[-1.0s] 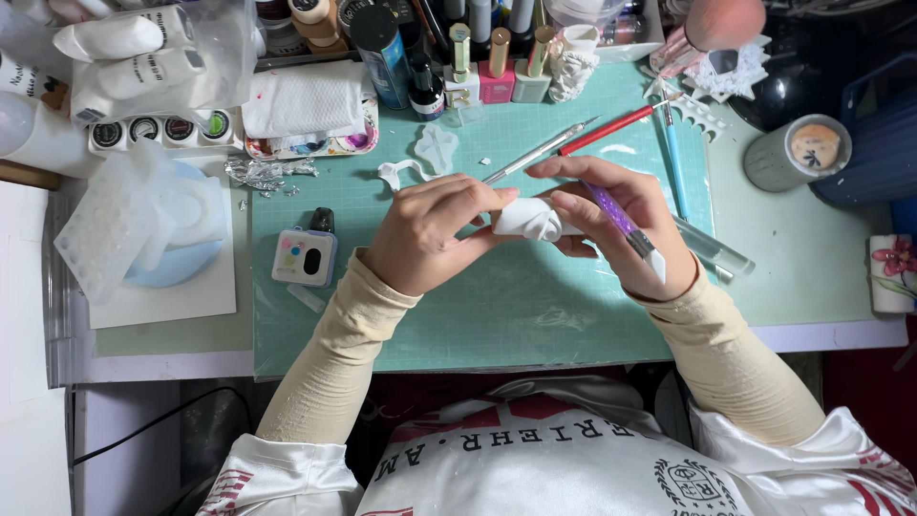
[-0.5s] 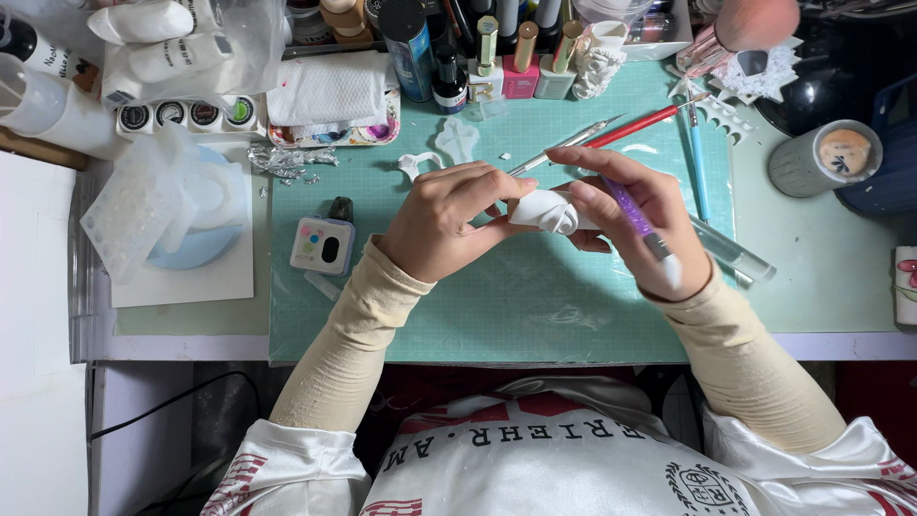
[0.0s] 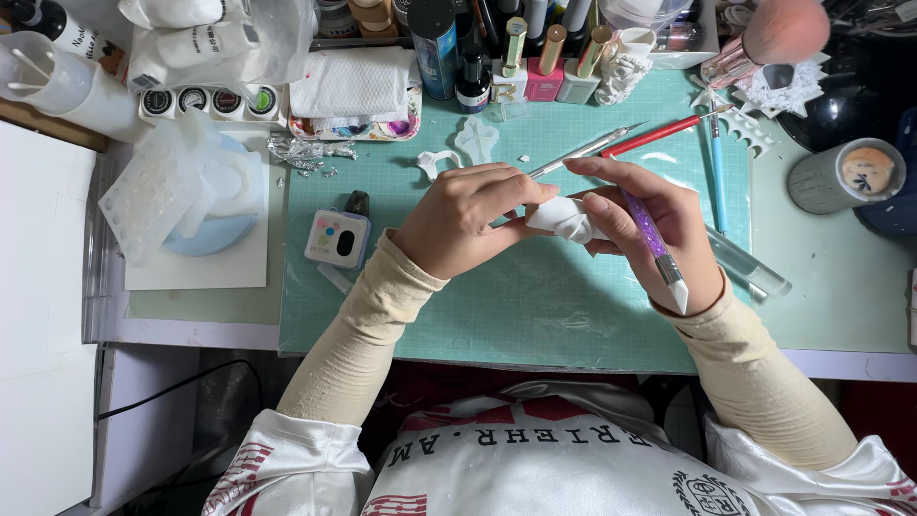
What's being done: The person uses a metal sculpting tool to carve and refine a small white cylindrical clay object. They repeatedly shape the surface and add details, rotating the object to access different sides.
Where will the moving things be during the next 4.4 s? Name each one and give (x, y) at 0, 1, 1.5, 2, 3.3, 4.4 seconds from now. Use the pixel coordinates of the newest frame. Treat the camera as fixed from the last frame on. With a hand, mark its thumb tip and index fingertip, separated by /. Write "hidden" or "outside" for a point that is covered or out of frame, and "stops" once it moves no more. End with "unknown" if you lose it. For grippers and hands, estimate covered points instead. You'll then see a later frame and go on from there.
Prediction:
white clay cylinder with rose relief: (565, 219) (578, 213) (580, 212) (585, 212) (596, 200) (599, 200)
purple glitter sculpting pen: (651, 238) (662, 238) (661, 230) (673, 217) (682, 228) (683, 226)
left hand: (542, 230)/(550, 193) (571, 234)/(553, 196) (576, 239)/(550, 200) (560, 230)/(555, 200) (591, 237)/(548, 208) (586, 229)/(556, 195)
right hand: (593, 203)/(576, 164) (620, 181)/(622, 150) (625, 181)/(626, 139) (618, 178)/(607, 134) (661, 177)/(643, 127) (654, 173)/(648, 130)

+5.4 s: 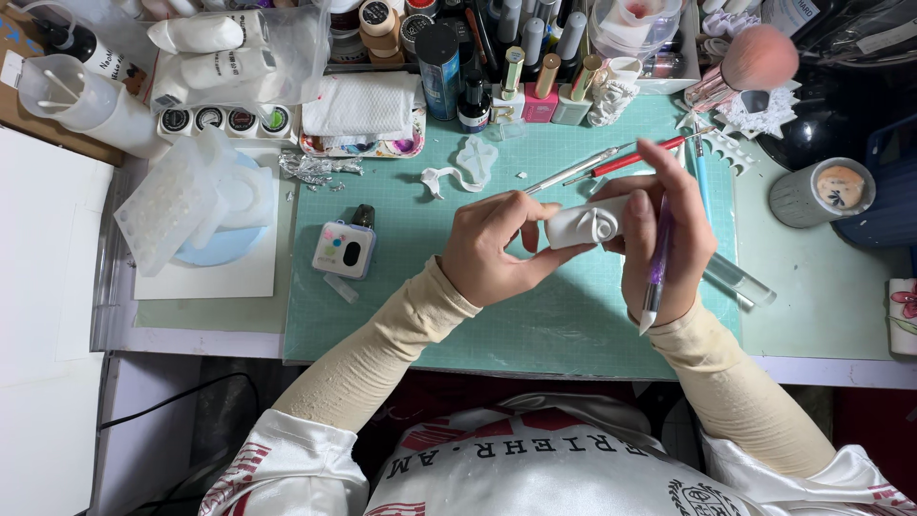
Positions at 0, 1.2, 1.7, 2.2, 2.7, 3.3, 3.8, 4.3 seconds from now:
white clay cylinder with rose relief: (589, 224) (588, 219) (584, 203) (590, 206) (602, 220) (583, 223) stops
purple glitter sculpting pen: (659, 251) (682, 239) (697, 233) (679, 243) (677, 251) (684, 233) (676, 228) (672, 222)
left hand: (582, 250)/(551, 218) (562, 241)/(548, 207) (568, 237)/(535, 204) (580, 243)/(539, 219) (592, 258)/(551, 235) (556, 238)/(547, 214) (546, 238)/(549, 211) (548, 236)/(555, 209)
right hand: (641, 189)/(649, 148) (645, 184)/(628, 152) (665, 165)/(636, 127) (665, 183)/(657, 142) (669, 181)/(656, 153) (619, 191)/(618, 156) (608, 195)/(604, 157) (606, 198)/(595, 160)

